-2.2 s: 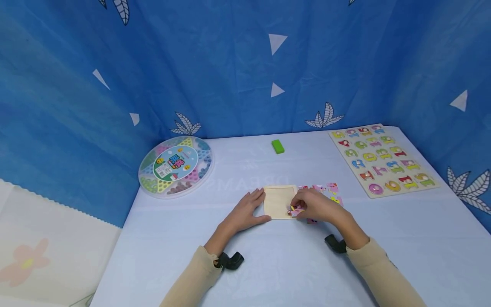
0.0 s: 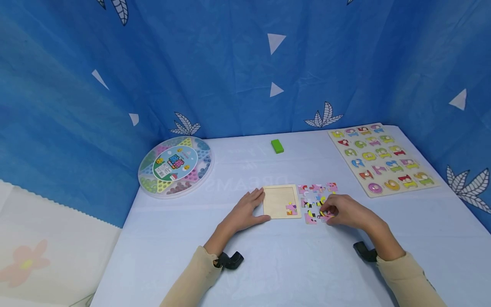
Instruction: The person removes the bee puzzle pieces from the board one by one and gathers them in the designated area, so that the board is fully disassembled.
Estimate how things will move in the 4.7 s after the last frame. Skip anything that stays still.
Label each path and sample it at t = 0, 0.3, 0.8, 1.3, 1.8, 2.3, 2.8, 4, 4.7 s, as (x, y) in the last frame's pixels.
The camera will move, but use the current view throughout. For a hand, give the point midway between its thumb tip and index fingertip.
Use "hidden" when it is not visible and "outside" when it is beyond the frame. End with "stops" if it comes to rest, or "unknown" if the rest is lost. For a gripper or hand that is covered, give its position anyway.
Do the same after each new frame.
pink corner puzzle piece with orange flower: (292, 210) (292, 210) (292, 210) (292, 210) (292, 210) (292, 211) (290, 210) (301, 209) (321, 212)
right hand: (324, 222) (324, 223) (324, 222) (303, 216) (290, 213) (291, 213) (288, 214) (300, 212) (319, 216)

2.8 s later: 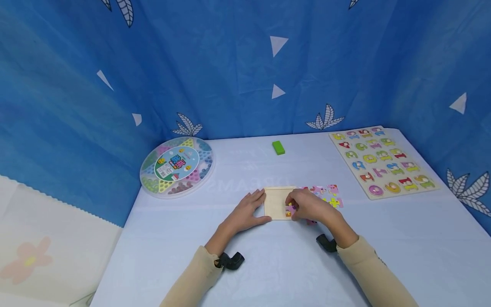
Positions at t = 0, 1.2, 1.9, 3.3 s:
pink corner puzzle piece with orange flower: (291, 211) (302, 210) (322, 213) (343, 217)
right hand: (289, 215) (301, 214) (320, 217) (343, 222)

